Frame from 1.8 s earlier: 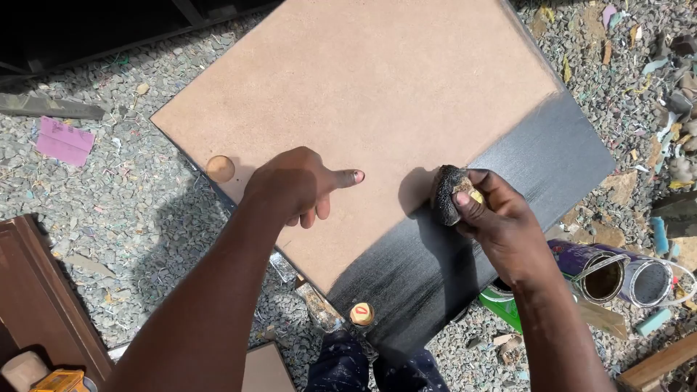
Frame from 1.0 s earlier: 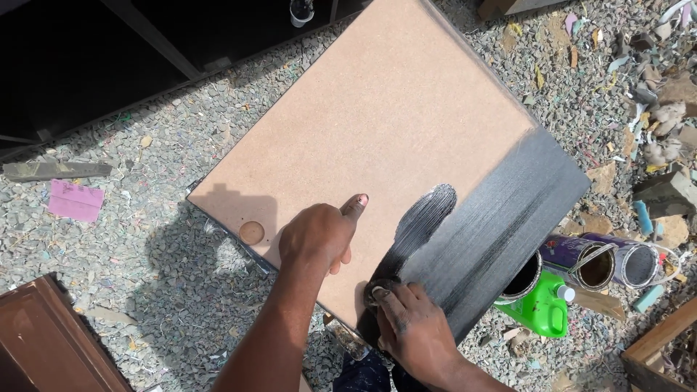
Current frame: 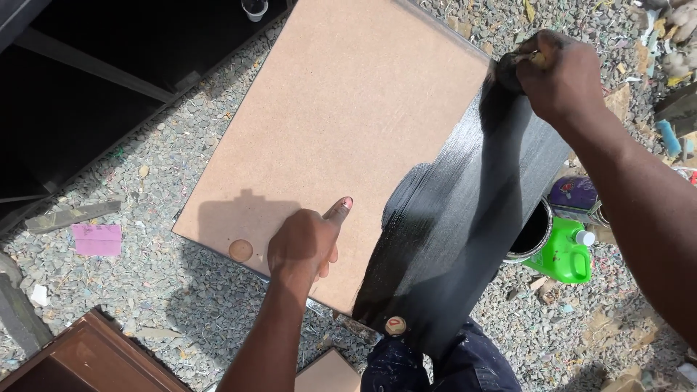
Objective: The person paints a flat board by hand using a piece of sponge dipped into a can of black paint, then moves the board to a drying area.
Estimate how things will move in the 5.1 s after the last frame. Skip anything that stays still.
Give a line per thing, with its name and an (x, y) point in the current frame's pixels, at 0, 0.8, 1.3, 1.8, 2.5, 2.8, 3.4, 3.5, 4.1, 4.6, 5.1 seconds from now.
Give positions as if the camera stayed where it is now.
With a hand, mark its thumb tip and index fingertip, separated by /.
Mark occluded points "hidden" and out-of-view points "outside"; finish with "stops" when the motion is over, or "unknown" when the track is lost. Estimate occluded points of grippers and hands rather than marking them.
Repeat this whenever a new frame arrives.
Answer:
paint-soaked sponge piece: (517, 68) (477, 86) (429, 144) (326, 311) (316, 321) (401, 317) (516, 224) (509, 219) (498, 216) (498, 228) (498, 225)
left hand: (347, 195)/(334, 262) (345, 195)/(331, 261) (347, 196)/(331, 258) (326, 192)/(327, 264) (326, 194)/(325, 256) (323, 193)/(321, 261) (516, 334)/(531, 305) (506, 322)/(535, 288) (501, 307)/(505, 283) (497, 312)/(501, 289) (494, 327)/(511, 295)
right hand: (530, 65)/(523, 52) (492, 87)/(488, 79) (436, 149)/(443, 144) (325, 326)/(334, 326) (319, 333)/(316, 326) (408, 328)/(418, 289) (520, 227)/(514, 227) (509, 217)/(505, 221) (508, 217)/(503, 224) (502, 223)/(505, 222) (504, 219)/(509, 222)

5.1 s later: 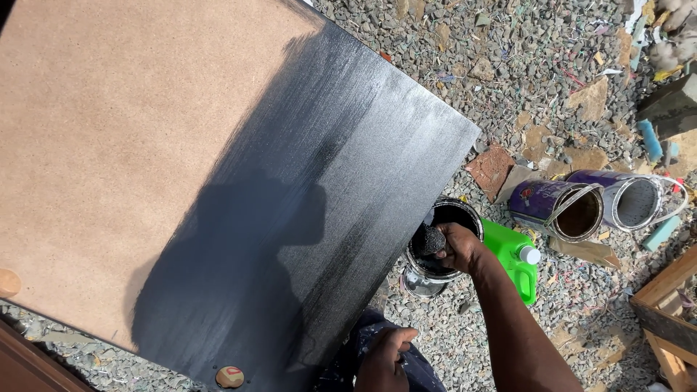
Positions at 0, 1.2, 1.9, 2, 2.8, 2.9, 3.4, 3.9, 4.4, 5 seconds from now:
paint-soaked sponge piece: (430, 240) (190, 189) (252, 117) outside outside (242, 156) (326, 7) (209, 184) (81, 335) (173, 217)
flat board with two hinge holes: (207, 174) (207, 174) (226, 186) (227, 174) (220, 172) (220, 166) (229, 158) (232, 175) (224, 168) (229, 175)
left hand: (391, 370)/(417, 330) (7, 310)/(22, 283) (44, 273)/(54, 259) (51, 269)/(46, 262) (62, 279)/(61, 269) (66, 276)/(62, 272) (73, 276)/(73, 272) (79, 279)/(83, 274) (76, 280)/(70, 285) (84, 283)/(76, 283)
right hand: (438, 234)/(441, 237) (197, 208)/(204, 177) (259, 118)/(257, 105) outside (324, 8)/(319, 9) (245, 160)/(247, 161) outside (221, 189)/(221, 194) (78, 355)/(73, 363) (174, 234)/(184, 222)

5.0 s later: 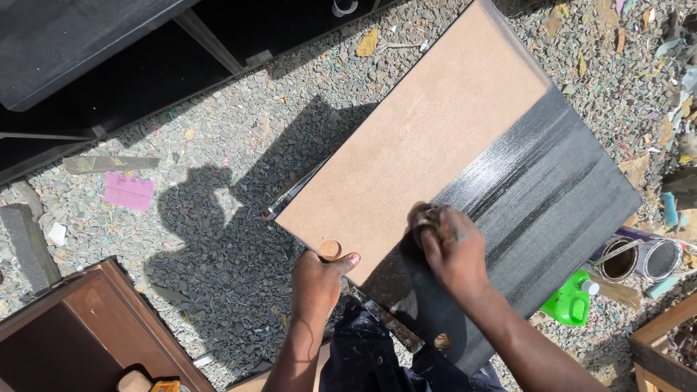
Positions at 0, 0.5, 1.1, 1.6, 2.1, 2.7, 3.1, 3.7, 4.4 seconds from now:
paint-soaked sponge piece: (427, 220) (560, 84) (410, 292) (363, 263) (550, 64) (396, 308) (590, 297) (531, 256) (524, 251)
left hand: (358, 257)/(344, 256) (355, 257)/(340, 256) (359, 255)/(346, 251) (336, 244)/(320, 243) (333, 247)/(337, 254) (300, 264)/(307, 253) (575, 349)/(570, 363) (534, 347)/(543, 320) (520, 342)/(522, 319)
right hand: (427, 232)/(439, 225) (579, 79)/(571, 74) (414, 301)/(416, 295) (366, 274)/(367, 271) (566, 60)/(565, 60) (402, 310)/(404, 304) (599, 296)/(599, 298) (526, 253)/(524, 255) (528, 251)/(529, 255)

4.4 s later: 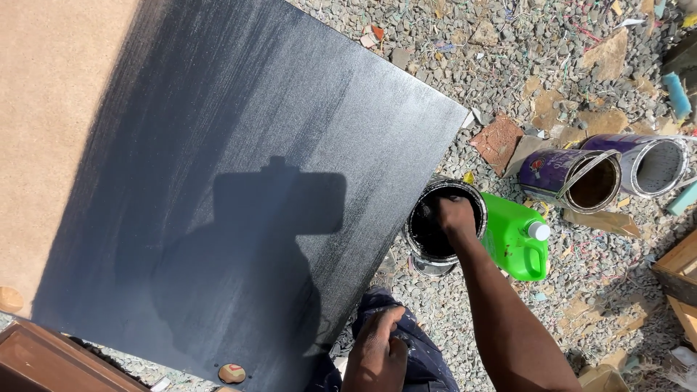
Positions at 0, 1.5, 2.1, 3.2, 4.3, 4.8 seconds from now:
paint-soaked sponge piece: (433, 209) (472, 268) (54, 167) (77, 147) (48, 258) (39, 251)
flat board with two hinge holes: (196, 169) (196, 169) (196, 169) (199, 187) (205, 172) (205, 181)
left hand: (393, 341)/(403, 307) (227, 335)/(261, 339) outside (2, 232)/(0, 192) (9, 227)/(8, 191) outside/(19, 192)
right hand: (438, 208)/(439, 213) (485, 252)/(460, 220) (64, 186)/(55, 156) (69, 149)/(90, 154) (49, 277)/(57, 265) (39, 272)/(45, 261)

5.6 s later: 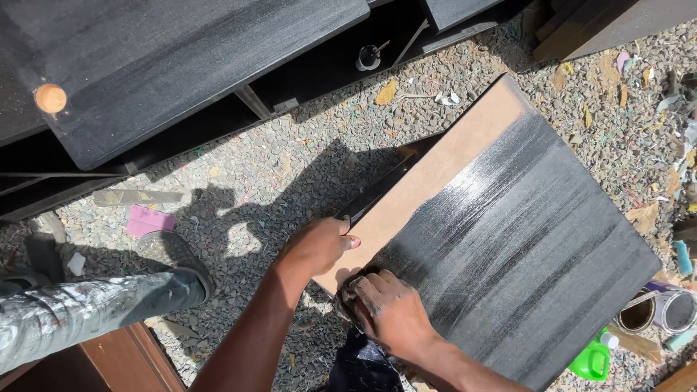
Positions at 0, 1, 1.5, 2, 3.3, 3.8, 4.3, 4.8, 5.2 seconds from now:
paint-soaked sponge piece: (353, 292) (474, 142) (480, 126) (510, 81) (486, 136) (416, 290) (624, 349) (563, 324) (547, 307)
flat board with two hinge holes: (492, 261) (494, 278) (486, 267) (483, 260) (492, 265) (498, 264) stops
left hand: (351, 238)/(349, 224) (352, 245)/(351, 227) (346, 248)/(354, 220) (353, 252)/(355, 221) (355, 238)/(355, 223) (321, 258)/(306, 229) outside/(596, 386) outside outside/(555, 377)
right hand: (362, 300)/(364, 298) (476, 142)/(486, 132) (487, 126)/(486, 111) (515, 82)/(512, 82) (492, 127)/(488, 131) (420, 289)/(424, 283) (634, 358)/(640, 347) (567, 325)/(563, 318) (550, 302)/(544, 309)

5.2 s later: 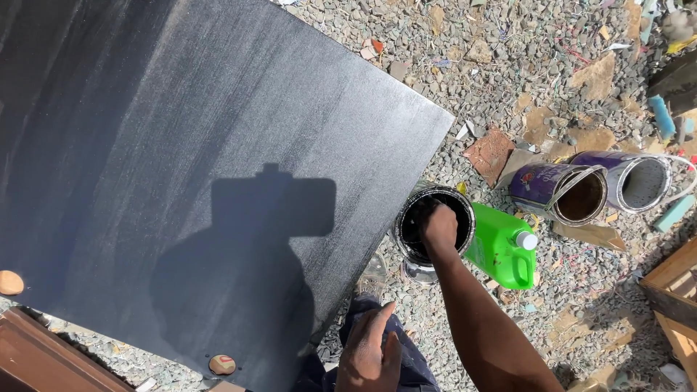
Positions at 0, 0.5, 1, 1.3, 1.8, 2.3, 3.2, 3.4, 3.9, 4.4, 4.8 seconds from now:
paint-soaked sponge piece: (426, 217) (426, 217) (424, 234) (438, 239) (392, 271) outside outside outside outside (1, 216) (33, 7)
flat board with two hinge holes: (191, 174) (191, 174) (191, 174) (191, 174) (191, 174) (191, 174) (198, 190) (217, 188) (197, 182) (193, 182) (169, 182)
left hand: (392, 334)/(391, 299) (385, 337)/(385, 306) (379, 347)/(385, 321) (367, 354)/(379, 335) (123, 348)/(171, 322) outside outside outside/(11, 232) outside outside outside
right hand: (425, 209)/(426, 220) (431, 214)/(430, 220) (435, 226)/(433, 224) (436, 219)/(449, 217) (391, 248)/(385, 228) outside outside outside outside (4, 228)/(4, 217) (29, 11)/(45, 2)

